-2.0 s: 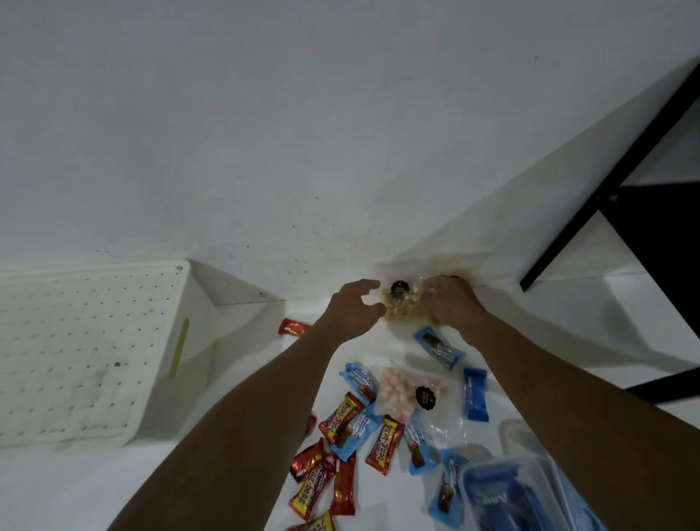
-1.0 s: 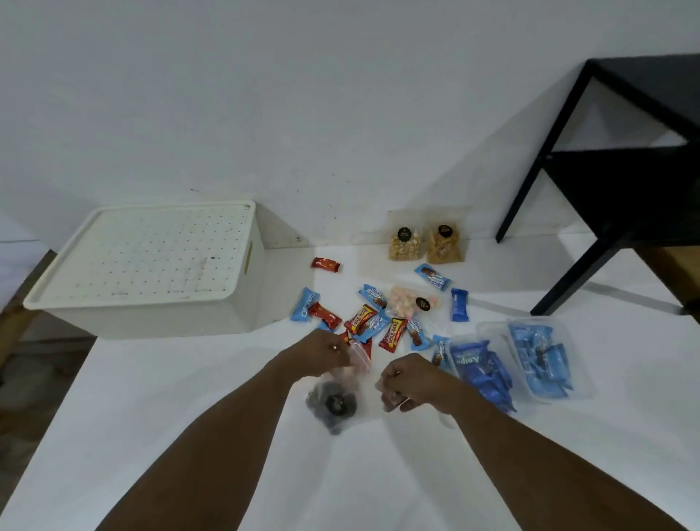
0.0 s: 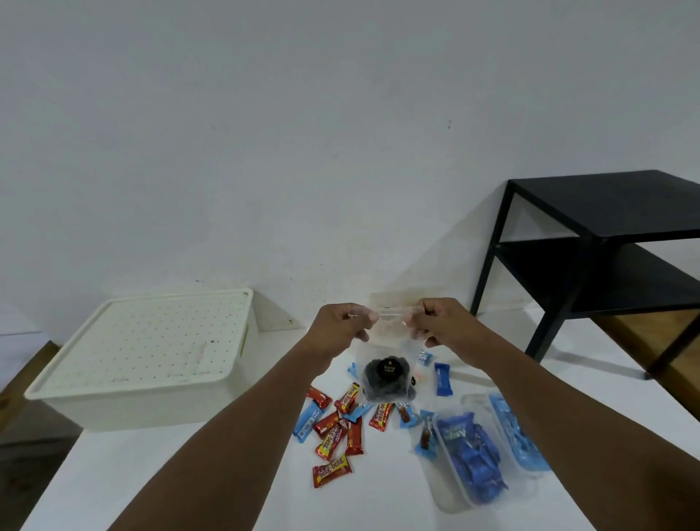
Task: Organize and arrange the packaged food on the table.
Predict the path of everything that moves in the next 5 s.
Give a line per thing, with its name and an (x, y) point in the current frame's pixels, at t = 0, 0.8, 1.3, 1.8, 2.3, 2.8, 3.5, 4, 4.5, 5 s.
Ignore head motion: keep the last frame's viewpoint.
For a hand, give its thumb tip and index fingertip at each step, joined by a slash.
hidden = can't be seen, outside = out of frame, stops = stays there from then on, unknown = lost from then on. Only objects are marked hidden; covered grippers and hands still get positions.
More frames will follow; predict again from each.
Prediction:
clear pouch of dark snacks: (388, 363) (382, 349) (394, 352) (401, 357) (394, 361) (390, 360) (382, 359) (366, 337) (357, 332) (357, 332)
left hand: (377, 315)/(375, 319) (371, 306)/(366, 315) (381, 314)/(377, 320) (392, 321)/(387, 328) (381, 317)/(383, 331) (389, 327)/(388, 330) (353, 342)/(364, 332) (348, 310)/(353, 303) (366, 351)/(366, 340) (397, 395)/(392, 390)
right hand: (404, 316)/(407, 324) (396, 302)/(399, 311) (396, 308)/(399, 315) (401, 305)/(395, 313) (395, 306)/(391, 311) (398, 309)/(391, 303) (387, 322)/(385, 319) (374, 303)/(377, 299) (396, 345)/(399, 349) (424, 387)/(431, 388)

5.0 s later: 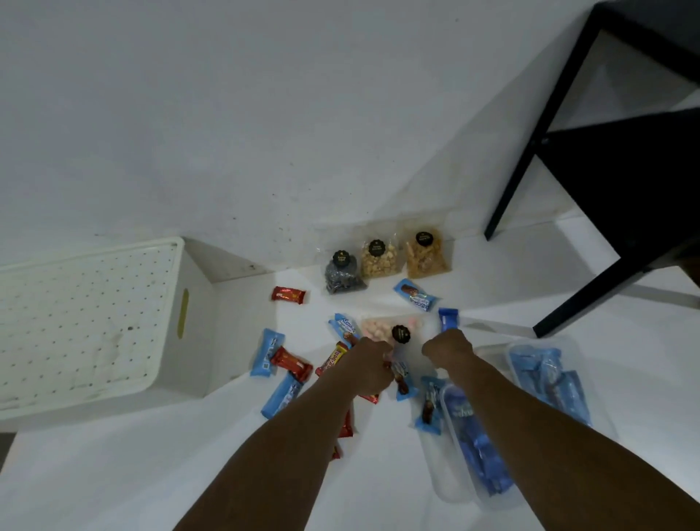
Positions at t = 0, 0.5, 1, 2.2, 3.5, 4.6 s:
clear pouch of pink snacks: (392, 333) (398, 313) (365, 319) (364, 321) (362, 323) (365, 341)
left hand: (392, 369)/(386, 355) (371, 313)/(358, 281) (341, 278)/(334, 285) (305, 271)/(312, 275) (326, 275)/(327, 279) (339, 315)/(349, 319)
right hand: (427, 347)/(436, 345) (402, 302)/(397, 306) (381, 272)/(382, 275) (358, 256)/(362, 266) (377, 256)/(384, 277) (361, 290)/(363, 296)

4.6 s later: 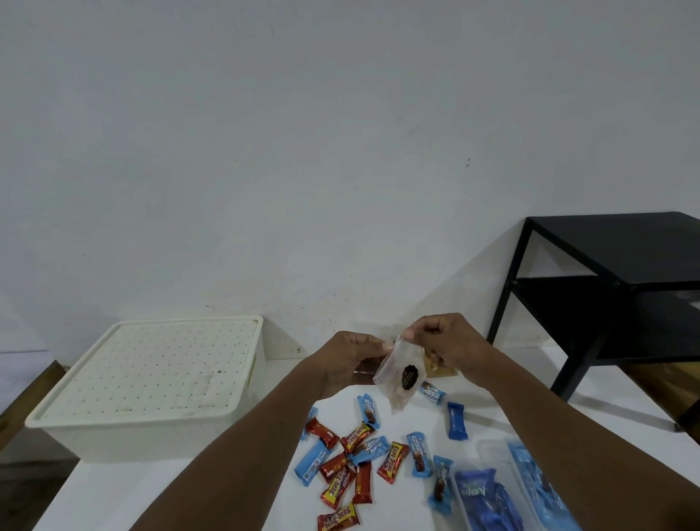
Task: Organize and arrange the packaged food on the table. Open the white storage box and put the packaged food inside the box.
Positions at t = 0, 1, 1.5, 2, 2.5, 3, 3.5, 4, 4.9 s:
clear pouch of pink snacks: (401, 373) (416, 359) (399, 380) (390, 377) (384, 378) (382, 369) stops
left hand: (391, 347)/(394, 355) (389, 358)/(403, 357) (385, 380)/(393, 364) (372, 362)/(380, 354) (376, 356)/(379, 345) (365, 372)/(362, 355) (307, 421)/(297, 391) (144, 504)/(130, 468) (105, 410)/(80, 391)
right hand: (404, 334)/(404, 340) (428, 333)/(419, 320) (416, 345)/(412, 340) (409, 352)/(410, 350) (406, 357)/(407, 349) (398, 353)/(396, 350) (353, 393)/(356, 396) (238, 431)/(247, 424) (212, 398)/(230, 388)

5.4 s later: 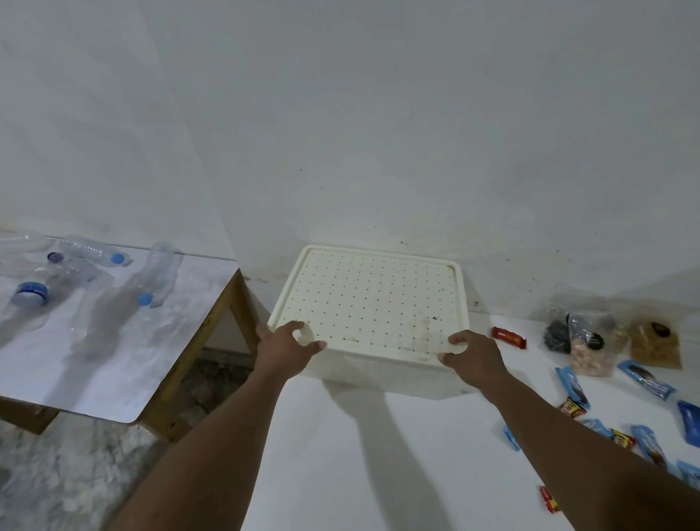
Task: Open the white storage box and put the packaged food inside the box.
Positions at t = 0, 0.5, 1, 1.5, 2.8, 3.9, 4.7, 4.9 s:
clear pouch of pink snacks: (592, 346) (592, 346) (592, 346) (592, 346) (592, 346) (595, 343) (604, 329) (578, 289)
clear pouch of orange crackers: (655, 342) (655, 342) (655, 342) (655, 342) (655, 342) (655, 342) (676, 328) (666, 300)
white perforated box lid: (372, 303) (376, 306) (387, 280) (386, 373) (394, 454) stops
left hand: (326, 342)/(302, 324) (325, 344)/(303, 331) (322, 316)/(297, 300) (308, 479)/(269, 439) (427, 527)/(405, 492) (618, 369)/(600, 348) (610, 335)/(612, 317) (586, 294)/(588, 273)
right hand: (438, 356)/(449, 343) (448, 354)/(457, 342) (480, 315)/(480, 301) (520, 462)/(520, 434) outside (680, 351)/(675, 339) (688, 327)/(685, 314) (680, 300)/(674, 286)

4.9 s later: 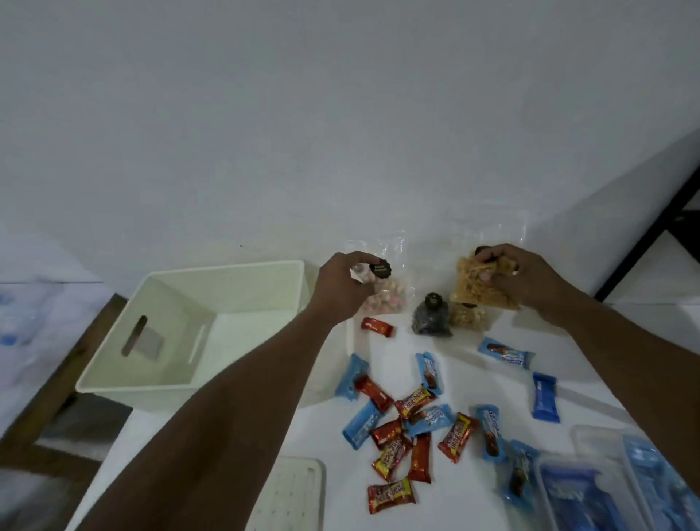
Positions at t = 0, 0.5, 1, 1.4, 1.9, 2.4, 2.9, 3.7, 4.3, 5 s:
clear pouch of dark snacks: (432, 313) (432, 313) (432, 313) (432, 313) (432, 313) (432, 313) (442, 319) (297, 269) (248, 325) (248, 333)
clear pouch of pink snacks: (381, 280) (211, 307) (237, 314) (244, 311) (256, 311) stops
clear pouch of pale nuts: (468, 315) (468, 315) (468, 315) (468, 315) (468, 315) (468, 315) (474, 312) (333, 253) (270, 322) (280, 332)
clear pouch of orange crackers: (487, 276) (267, 295) (272, 308) (280, 313) (286, 311) stops
left hand: (380, 286)/(382, 263) (208, 309)/(209, 288) (235, 317)/(239, 301) (240, 318)/(253, 301) (258, 275)/(261, 264) (412, 319)/(414, 307) (429, 324)/(441, 313) (272, 272)/(274, 263) (218, 328)/(221, 321) (228, 321)/(234, 313)
right hand: (481, 279)/(479, 263) (265, 304)/(261, 286) (279, 313)/(263, 304) (272, 303)/(279, 294) (302, 278)/(304, 271) (486, 315)/(482, 306) (476, 315)/(473, 304) (341, 253)/(329, 241) (284, 315)/(263, 312) (260, 296)/(268, 289)

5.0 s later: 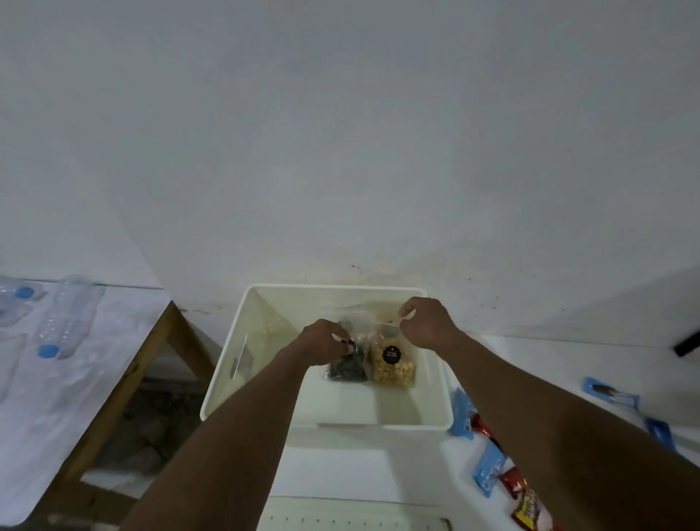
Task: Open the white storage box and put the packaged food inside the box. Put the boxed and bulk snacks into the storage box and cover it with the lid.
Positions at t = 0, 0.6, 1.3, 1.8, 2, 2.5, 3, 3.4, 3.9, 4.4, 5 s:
clear tub of dark blue snack packs: outside outside outside outside outside outside (691, 502) (590, 364) (345, 315) (302, 360) (305, 376)
clear tub of light blue snack packs: hidden hidden outside outside outside outside outside outside (361, 379) (285, 396) (290, 408)
left hand: (351, 348)/(349, 339) (572, 378)/(556, 371) outside outside outside outside outside outside (349, 355)/(346, 310) (277, 377)/(276, 341) (285, 371)/(279, 340)
right hand: (402, 325)/(401, 317) (652, 411)/(652, 411) outside outside outside outside outside outside (385, 332)/(379, 302) (303, 366)/(301, 342) (305, 384)/(305, 357)

